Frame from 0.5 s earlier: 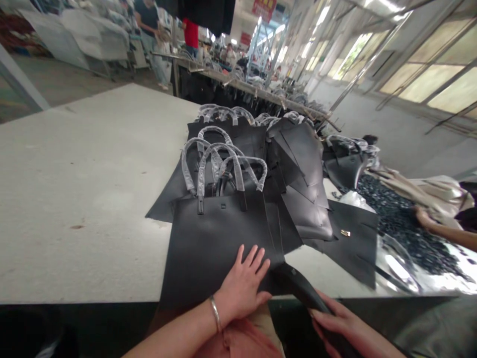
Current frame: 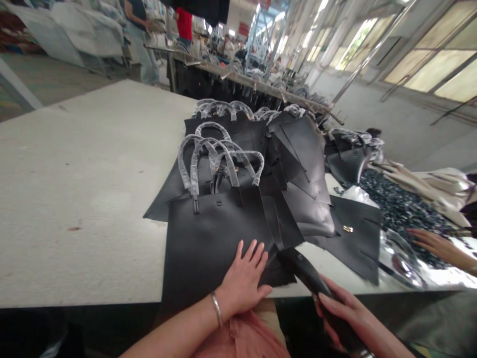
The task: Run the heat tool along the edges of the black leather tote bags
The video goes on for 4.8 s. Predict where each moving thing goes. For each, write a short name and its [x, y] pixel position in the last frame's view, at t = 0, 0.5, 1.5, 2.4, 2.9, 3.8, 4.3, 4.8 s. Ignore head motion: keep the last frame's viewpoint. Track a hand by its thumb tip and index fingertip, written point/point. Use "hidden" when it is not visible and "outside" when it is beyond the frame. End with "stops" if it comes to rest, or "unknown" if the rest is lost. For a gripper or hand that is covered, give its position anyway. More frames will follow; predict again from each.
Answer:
black handheld heat tool: [320, 290] [320, 298] [287, 264] [297, 252] [272, 250] [212, 241] [212, 241] [231, 244]
black leather tote panel with handle: [213, 251] [214, 252] [234, 281] [234, 277] [232, 280] [242, 259] [242, 255] [241, 263]
left hand: [276, 289]/[271, 254] [274, 293]/[273, 263] [262, 285]/[262, 257] [263, 292]/[263, 263] [261, 292]/[260, 262] [261, 272]/[264, 269] [268, 271]/[270, 263] [235, 275]/[234, 276]
right hand: [321, 291]/[310, 270] [314, 293]/[304, 275] [271, 245]/[269, 233] [285, 236]/[282, 231] [271, 259]/[270, 239] [195, 239]/[199, 227] [195, 235]/[201, 221] [225, 247]/[228, 233]

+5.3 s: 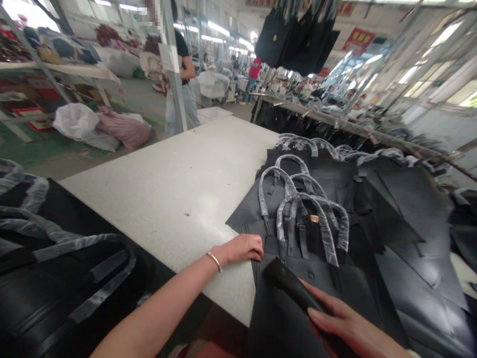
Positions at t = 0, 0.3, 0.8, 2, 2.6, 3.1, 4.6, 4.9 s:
black handheld heat tool: [304, 298] [302, 297] [303, 298] [307, 296] [315, 280] [364, 311] [344, 313] [378, 320]
black leather tote panel with handle: [313, 323] [313, 323] [315, 323] [318, 320] [318, 320] [287, 309] stops
left hand: [263, 260]/[260, 261] [264, 257]/[259, 259] [260, 259]/[259, 256] [274, 271]/[271, 263] [274, 266]/[272, 257] [247, 239]/[255, 231] [280, 266]/[293, 247] [280, 265]/[294, 251]
right hand: [306, 305]/[295, 281] [300, 301]/[292, 278] [305, 306]/[294, 281] [306, 295]/[294, 271] [309, 280]/[300, 258] [361, 304]/[347, 279] [338, 306]/[321, 279] [371, 307]/[357, 281]

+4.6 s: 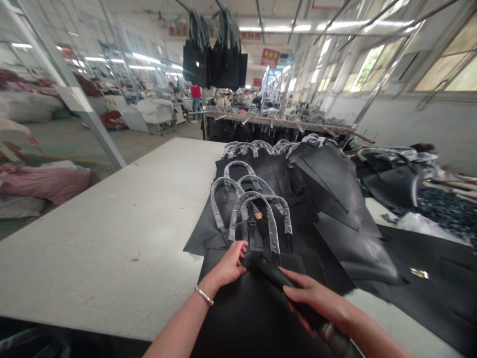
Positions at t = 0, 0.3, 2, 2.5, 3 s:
black handheld heat tool: [291, 289] [312, 281] hidden [375, 305] [391, 319]
black leather tote panel with handle: [257, 313] [256, 311] hidden hidden [297, 292]
right hand: [280, 287]/[273, 266] [302, 274]/[298, 254] unknown

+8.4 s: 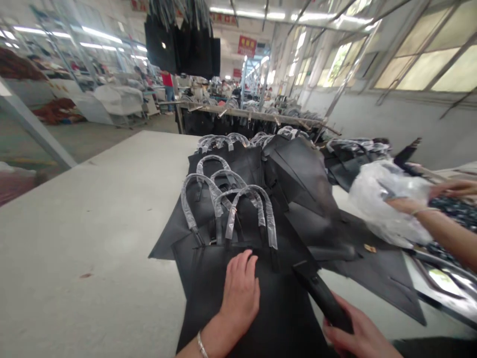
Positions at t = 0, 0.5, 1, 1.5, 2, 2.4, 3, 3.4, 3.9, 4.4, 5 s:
black handheld heat tool: [325, 299] [330, 291] [350, 302] [406, 322] [368, 302] [305, 298] [300, 292] [311, 307] [279, 288] [273, 284] [253, 287]
black leather tote panel with handle: [250, 313] [254, 297] [252, 278] [284, 296] [250, 304] [248, 309] [250, 310] [252, 311] [254, 304] [255, 304] [256, 300]
left hand: [254, 280]/[258, 257] [278, 272]/[283, 254] [278, 269]/[282, 251] [261, 233]/[277, 259] [230, 254]/[230, 250] [259, 288]/[264, 276] [261, 291]/[257, 271] [260, 290]/[256, 265] [264, 312]/[267, 293] [265, 316]/[265, 295] [266, 330]/[267, 318]
right hand: [327, 326]/[317, 287] [324, 302]/[309, 271] [361, 348]/[336, 279] [397, 343]/[388, 296] [360, 325]/[357, 286] [307, 324]/[291, 284] [300, 309]/[286, 277] [318, 328]/[297, 291] [283, 310]/[265, 273] [272, 304]/[257, 279] [248, 306]/[230, 278]

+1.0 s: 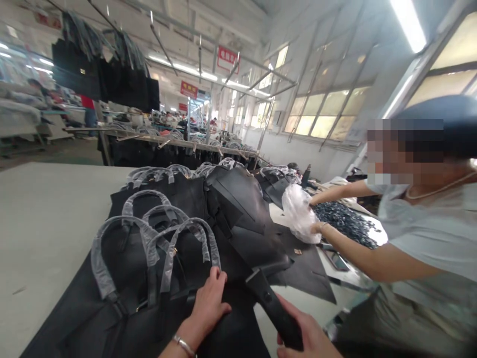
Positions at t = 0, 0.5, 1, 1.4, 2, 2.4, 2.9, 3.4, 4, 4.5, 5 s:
black handheld heat tool: [277, 312] [313, 309] [291, 304] [248, 329] [242, 324] [253, 337] [221, 332] [215, 330] [190, 347] [189, 349] [233, 304]
black leather tote panel with handle: [198, 333] [212, 340] outside outside outside outside outside outside outside outside outside
left hand: [225, 307]/[227, 283] [176, 279]/[203, 299] [163, 314]/[163, 308] [203, 344]/[208, 324] [205, 346]/[201, 320] [204, 346]/[200, 314] outside/[213, 346] outside/[211, 350] outside outside [175, 335]/[168, 306]
right hand: [286, 356]/[267, 294] [309, 333]/[304, 292] [286, 331]/[285, 293] outside/[236, 318] [242, 346]/[230, 313] outside/[242, 324] outside/[207, 319] [212, 357]/[199, 332] outside/[161, 350] outside/[169, 340] [232, 334]/[229, 286]

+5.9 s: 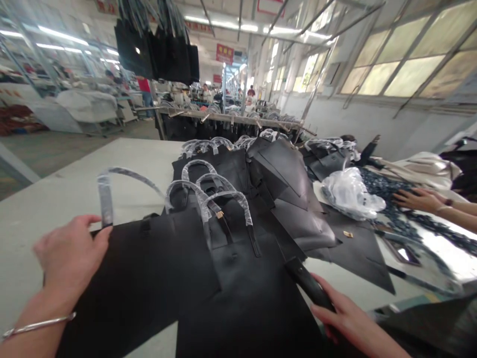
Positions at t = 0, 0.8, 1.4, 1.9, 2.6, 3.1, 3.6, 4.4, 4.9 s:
black handheld heat tool: [316, 292] [259, 268] [244, 274] [242, 274] [247, 277] [225, 286] [229, 268] [244, 279] [245, 279]
black leather tote panel with handle: [130, 283] [78, 294] stops
black leather tote panel with handle: [242, 308] [238, 299] [244, 293] [241, 295] [236, 296] [231, 291] [233, 292] [242, 293] [243, 293]
left hand: [118, 219]/[102, 221] [255, 293]/[252, 271] [265, 304]/[262, 293] unknown
right hand: [311, 301]/[308, 273] [252, 278]/[245, 251] [231, 282]/[223, 271] [224, 277]/[219, 265] [240, 290]/[237, 259] [226, 306]/[215, 269] [216, 284]/[218, 251] [231, 287]/[227, 261] [231, 283]/[230, 256]

